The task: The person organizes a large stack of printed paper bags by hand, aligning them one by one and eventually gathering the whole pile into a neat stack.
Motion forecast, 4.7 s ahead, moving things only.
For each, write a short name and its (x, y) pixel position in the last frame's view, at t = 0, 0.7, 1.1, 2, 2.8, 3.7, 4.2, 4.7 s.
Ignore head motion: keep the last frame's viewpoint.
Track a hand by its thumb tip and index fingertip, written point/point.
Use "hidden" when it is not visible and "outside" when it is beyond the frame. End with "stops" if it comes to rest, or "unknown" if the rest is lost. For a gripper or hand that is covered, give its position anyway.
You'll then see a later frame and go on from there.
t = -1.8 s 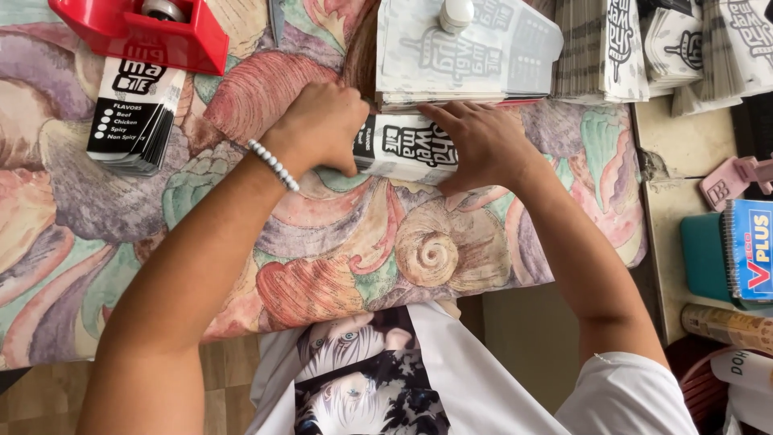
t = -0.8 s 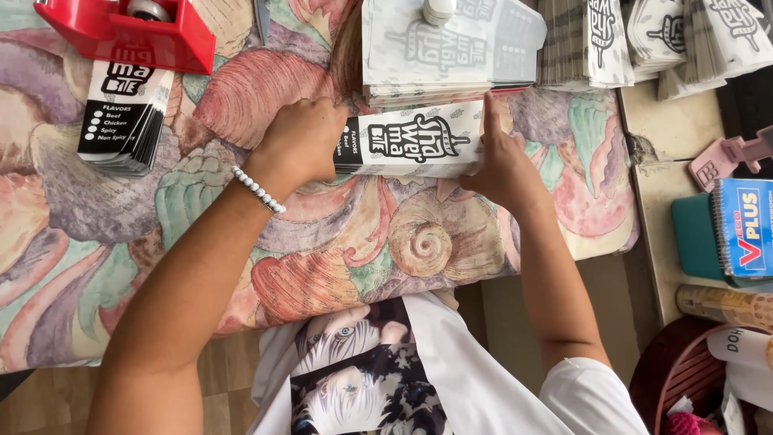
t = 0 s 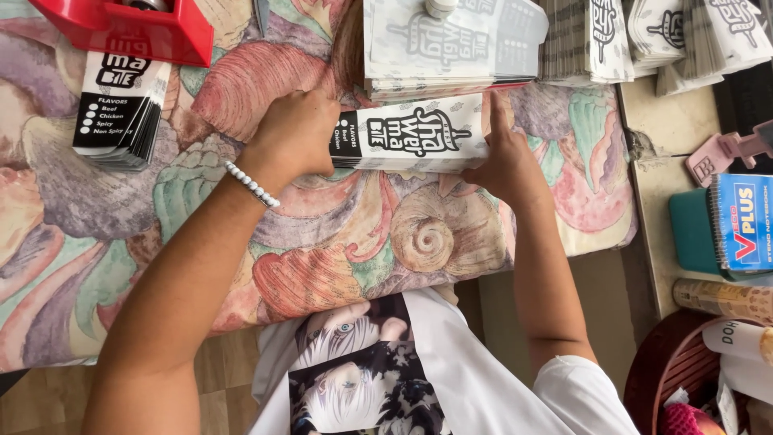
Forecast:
left hand: (318, 166)/(325, 134) (314, 167)/(322, 127) (340, 179)/(355, 99) (338, 169)/(369, 88) (300, 173)/(327, 76) (299, 173)/(332, 96) (300, 173)/(329, 97) (302, 176)/(328, 87)
right hand: (467, 180)/(494, 96) (468, 185)/(492, 101) (435, 189)/(412, 85) (429, 176)/(385, 83) (473, 181)/(524, 107) (469, 183)/(492, 109) (449, 187)/(471, 82) (395, 184)/(364, 88)

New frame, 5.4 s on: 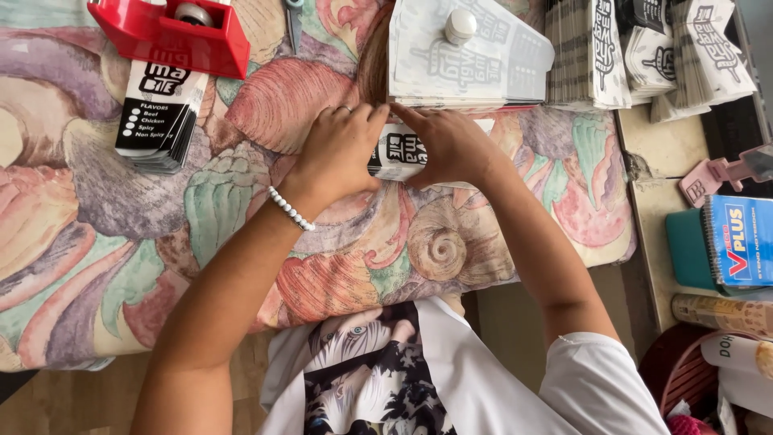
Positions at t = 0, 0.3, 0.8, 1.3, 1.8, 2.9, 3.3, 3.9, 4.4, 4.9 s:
left hand: (373, 187)/(381, 124) (359, 185)/(362, 143) (358, 185)/(358, 143) (360, 183)/(361, 142) (364, 175)/(363, 136) (371, 163)/(375, 128) (369, 167)/(374, 126) (366, 167)/(369, 125) (367, 173)/(362, 141) (360, 181)/(364, 139)
right hand: (416, 188)/(394, 107) (417, 187)/(395, 106) (397, 168)/(396, 123) (393, 181)/(391, 128) (391, 176)/(391, 131) (394, 182)/(391, 139) (389, 183)/(388, 140) (436, 184)/(433, 181) (440, 187)/(435, 176) (438, 188)/(440, 161)

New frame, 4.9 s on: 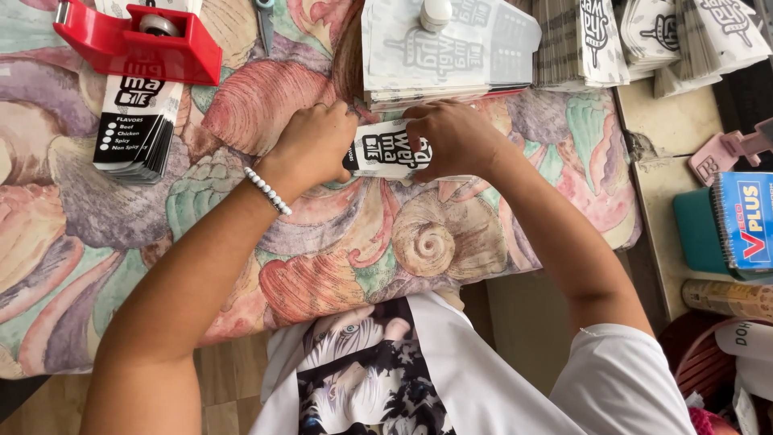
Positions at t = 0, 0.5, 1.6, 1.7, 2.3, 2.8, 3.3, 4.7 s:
left hand: (341, 179)/(342, 137) (334, 182)/(336, 135) (319, 181)/(322, 141) (320, 179)/(322, 142) (321, 179)/(322, 145) (380, 167)/(371, 125) (375, 183)/(366, 131) (376, 171)/(373, 138)
right hand: (418, 183)/(419, 155) (418, 185)/(420, 157) (458, 192)/(476, 96) (446, 179)/(460, 84) (390, 175)/(384, 122) (386, 181)/(380, 127) (419, 185)/(413, 121) (418, 192)/(409, 113)

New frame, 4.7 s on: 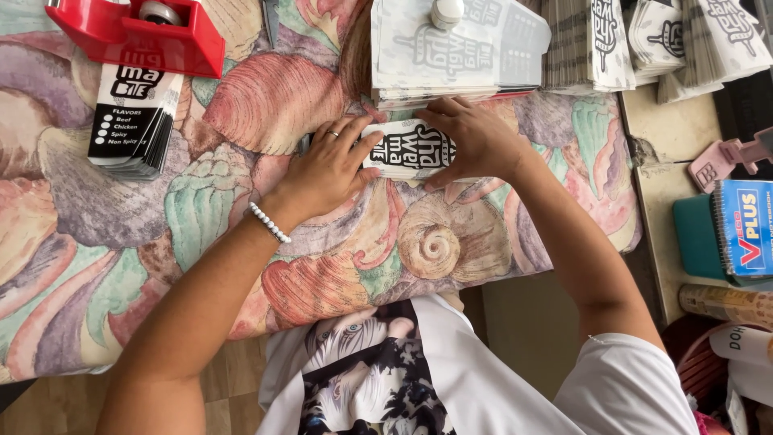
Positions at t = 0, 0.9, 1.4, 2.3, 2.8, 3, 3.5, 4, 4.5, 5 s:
left hand: (383, 171)/(380, 138) (377, 163)/(381, 123) (376, 164)/(384, 120) (381, 166)/(383, 118) (375, 166)/(371, 117) (375, 167)/(370, 117) (375, 166)/(373, 118) (376, 166)/(376, 116) (373, 170)/(367, 112) (375, 168)/(378, 116)
right hand: (425, 193)/(417, 112) (404, 180)/(402, 126) (452, 185)/(448, 116) (386, 159)/(386, 115) (415, 166)/(424, 113) (427, 172)/(438, 114) (435, 175)/(442, 114) (437, 168)/(449, 112) (436, 170)/(440, 117) (431, 184)/(436, 111)

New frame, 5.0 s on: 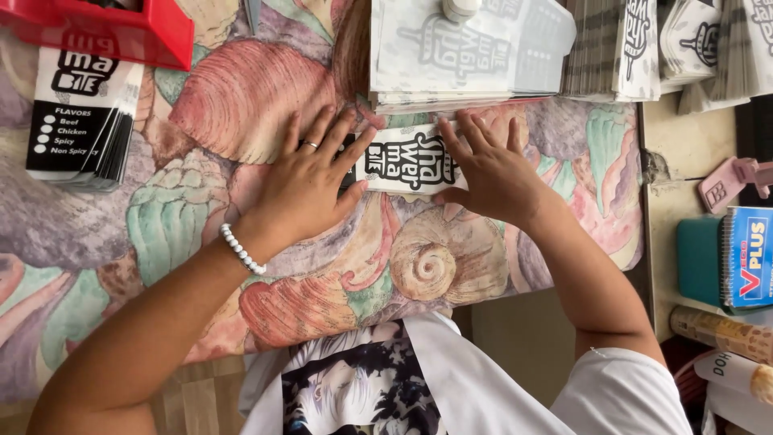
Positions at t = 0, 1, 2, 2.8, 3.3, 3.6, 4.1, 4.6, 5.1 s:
left hand: (369, 184)/(375, 125) (383, 183)/(378, 130) (360, 185)/(351, 127) (351, 193)/(350, 161) (357, 185)/(354, 165) (353, 187)/(354, 164) (362, 191)/(352, 136) (359, 189)/(351, 131) (361, 193)/(349, 138)
right hand: (430, 199)/(440, 118) (433, 204)/(433, 123) (381, 193)/(377, 138) (386, 201)/(382, 142) (380, 199)/(380, 142) (392, 198)/(398, 127) (397, 199)/(398, 139) (471, 206)/(476, 130) (353, 191)/(352, 130)

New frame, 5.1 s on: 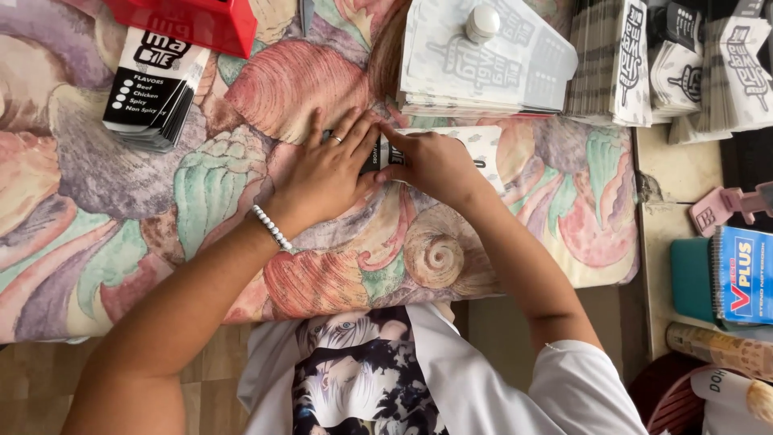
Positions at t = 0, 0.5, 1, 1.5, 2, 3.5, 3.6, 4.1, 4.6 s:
stack of black-and-white printed paper bags: (417, 156) (418, 155) (416, 155) (416, 154) (417, 154) (416, 157) (417, 155) (420, 163) (409, 60)
left hand: (385, 178)/(378, 131) (381, 176)/(380, 126) (379, 176)/(378, 126) (381, 174)/(380, 124) (381, 177)/(379, 125) (371, 178)/(370, 121) (371, 186)/(372, 129) (363, 177)/(391, 131) (419, 124)/(367, 69)
right hand: (377, 178)/(381, 124) (470, 187)/(472, 132) (408, 184)/(405, 179) (494, 197)/(484, 196) (395, 185)/(394, 133) (393, 187)/(390, 131) (394, 183)/(392, 125) (420, 147)/(412, 135) (425, 94)/(414, 84)

